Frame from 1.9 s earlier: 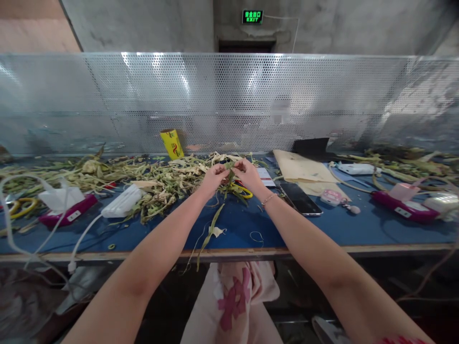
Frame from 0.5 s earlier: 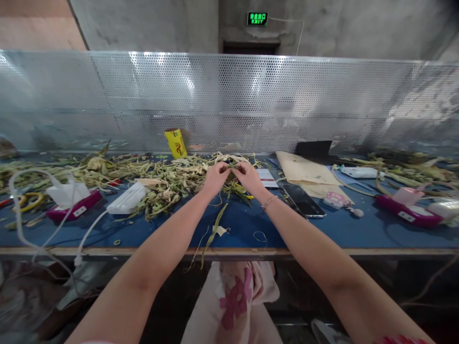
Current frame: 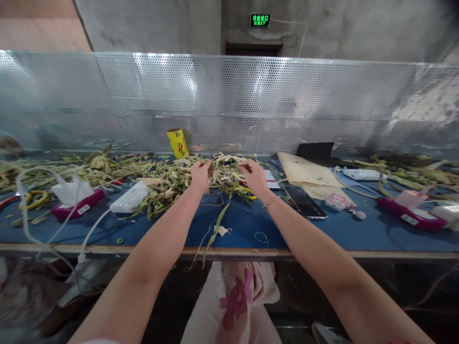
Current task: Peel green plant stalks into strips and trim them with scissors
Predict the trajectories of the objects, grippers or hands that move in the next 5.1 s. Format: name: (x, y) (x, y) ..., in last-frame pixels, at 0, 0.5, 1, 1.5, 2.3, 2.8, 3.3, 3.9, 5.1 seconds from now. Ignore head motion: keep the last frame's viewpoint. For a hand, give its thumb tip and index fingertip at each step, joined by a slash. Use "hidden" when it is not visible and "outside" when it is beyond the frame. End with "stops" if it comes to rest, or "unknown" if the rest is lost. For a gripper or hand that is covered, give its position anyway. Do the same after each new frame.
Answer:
green leaf piece: (209, 169) (211, 167) (233, 172) (235, 174) (238, 177) (238, 177) (234, 179) (233, 178) hidden
left hand: (211, 160)/(208, 165) (215, 162)/(212, 165) (234, 173)/(232, 174) (237, 170)/(234, 173) (239, 174)/(236, 176) (238, 175)/(237, 175) (237, 176)/(234, 176) (235, 178)/(233, 176) (200, 160)/(192, 153)
right hand: (241, 166)/(239, 167) (247, 164)/(248, 157) (236, 170)/(232, 167) (239, 172)/(234, 173) (236, 169)/(238, 174) (236, 172)/(238, 174) (234, 175)/(233, 176) (236, 179)/(232, 177) (244, 163)/(245, 154)

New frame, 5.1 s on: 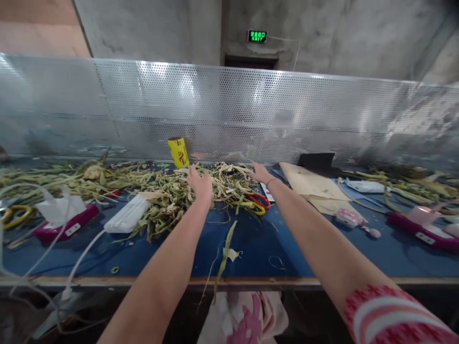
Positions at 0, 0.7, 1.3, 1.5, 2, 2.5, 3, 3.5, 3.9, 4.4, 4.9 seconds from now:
pale dried husk strip: hidden hidden (233, 209) (234, 210) (253, 210) (266, 218) (257, 213) (250, 209) (245, 206) (243, 205) (240, 202)
bunch of pale husk strips: (234, 173) (227, 174) (228, 173) (231, 174) (234, 174) (232, 172) (231, 165) (260, 182) stops
left hand: (205, 171)/(196, 163) (216, 165)/(224, 172) (228, 173)/(225, 173) (237, 173)/(232, 175) (236, 170)/(230, 171) (224, 165)/(220, 165) (219, 173)/(214, 170) (254, 190)/(248, 188) (252, 189)/(246, 187) (248, 188)/(242, 189) (245, 184)/(239, 186)
right hand: (248, 174)/(249, 165) (236, 168)/(232, 171) (229, 193)/(234, 196) (236, 188)/(236, 195) (238, 187)/(243, 191) (235, 188)/(237, 182) (231, 164)/(236, 158) unknown

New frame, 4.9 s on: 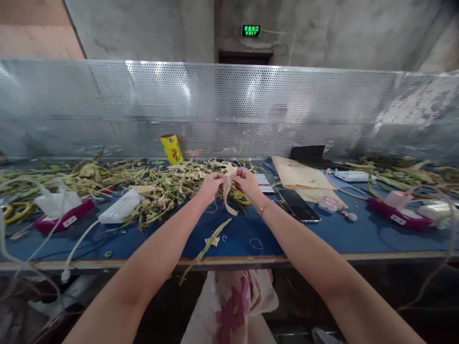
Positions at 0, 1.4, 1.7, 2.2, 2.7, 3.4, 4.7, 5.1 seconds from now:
pale dried husk strip: (226, 194) (217, 200) (220, 194) (204, 167) stops
yellow and red scissors: (242, 199) (242, 199) (242, 199) (243, 195) (242, 192) (241, 171) (249, 172) (249, 169)
left hand: (230, 177)/(225, 179) (229, 173)/(230, 171) (233, 176)/(232, 177) (204, 163)/(205, 168) (206, 165)/(206, 168) (206, 163)/(206, 168) (201, 165)/(200, 169) (204, 168)/(202, 169)
right hand: (231, 176)/(234, 175) (228, 176)/(230, 178) (235, 171)/(237, 173) (239, 196)/(241, 193) (245, 191)/(245, 191) (238, 177)/(245, 161) (246, 175)/(249, 162) (243, 171)/(244, 164)

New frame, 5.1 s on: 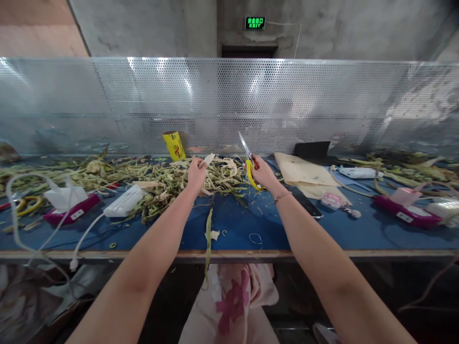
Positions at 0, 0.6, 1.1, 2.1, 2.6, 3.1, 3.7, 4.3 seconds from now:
pale dried husk strip: (205, 163) (205, 163) (206, 162) (194, 158) (187, 155) (200, 163) (229, 185) (230, 189)
yellow and red scissors: (250, 164) (242, 171) (237, 178) (240, 177) (245, 176) (244, 185) (246, 192) (246, 192)
right hand: (244, 166)/(246, 160) (236, 177)/(239, 170) (230, 185)/(233, 175) (237, 179)/(242, 172) (244, 175)/(245, 178) (243, 184)/(243, 185) (234, 172)/(230, 172) (229, 173)/(229, 175)

